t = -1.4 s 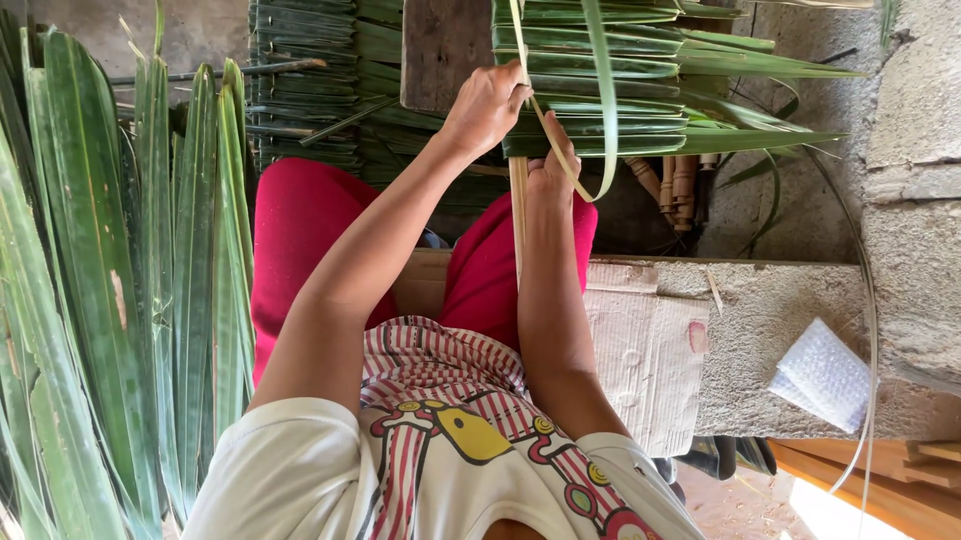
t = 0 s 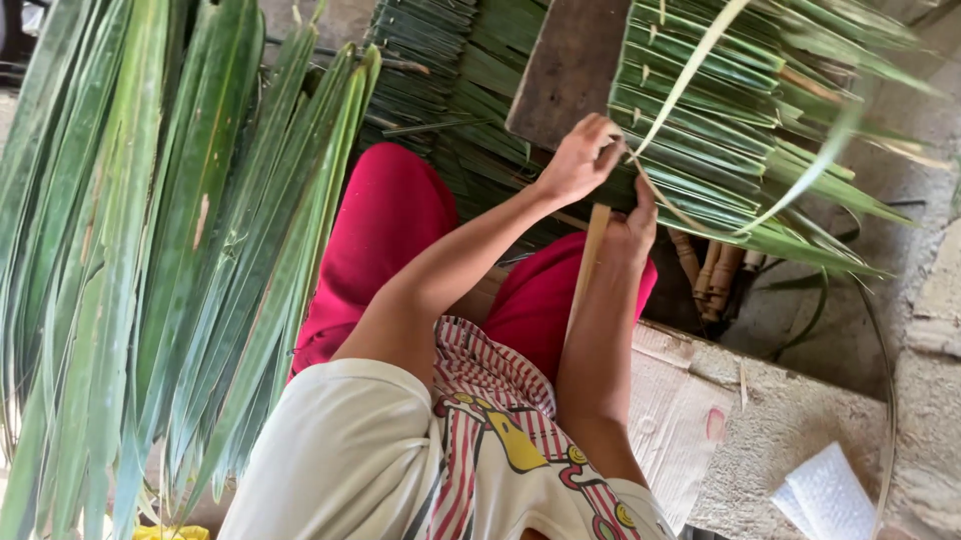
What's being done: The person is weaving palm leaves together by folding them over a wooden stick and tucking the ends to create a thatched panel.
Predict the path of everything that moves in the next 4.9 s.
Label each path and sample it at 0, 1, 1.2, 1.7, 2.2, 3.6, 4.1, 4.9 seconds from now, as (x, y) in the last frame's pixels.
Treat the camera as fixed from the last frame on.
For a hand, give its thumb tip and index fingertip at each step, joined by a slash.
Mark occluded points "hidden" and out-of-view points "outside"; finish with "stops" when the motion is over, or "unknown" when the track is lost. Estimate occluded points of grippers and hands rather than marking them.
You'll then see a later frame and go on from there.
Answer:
palm leaf thatch panel on wooden stick: (721, 127) (693, 153) (690, 150) (683, 154) (677, 155) (685, 154) stops
thin pale stitching strip: (736, 23) (753, 123) (764, 132) (739, 148) (743, 161) (704, 137) (676, 119) (636, 92)
left hand: (616, 144)/(615, 139) (560, 155)/(571, 149) (570, 165)/(574, 160) (576, 184)/(592, 189) (582, 187)/(588, 192) (604, 166)/(603, 163) unknown
right hand: (643, 169)/(633, 169) (639, 171)/(634, 179) (629, 158)/(630, 164) (625, 145)/(621, 172) (620, 159)/(620, 173) (624, 164)/(622, 168) (614, 163)/(615, 168) (613, 160)/(617, 161)

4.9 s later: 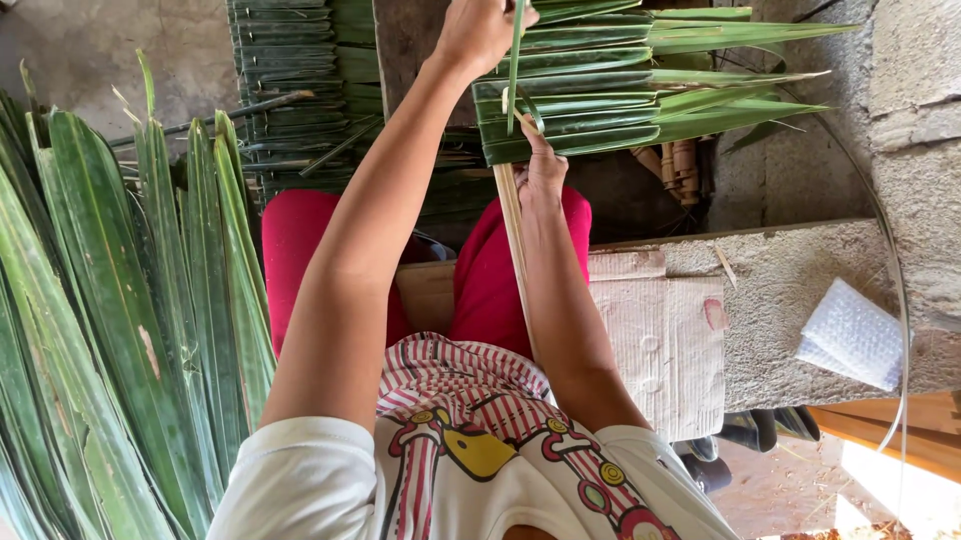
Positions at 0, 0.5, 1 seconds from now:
thin pale stitching strip: (515, 45) (520, 54) (499, 68)
left hand: (533, 15)/(519, 10) (485, 93)/(495, 88) (515, 128)/(511, 130)

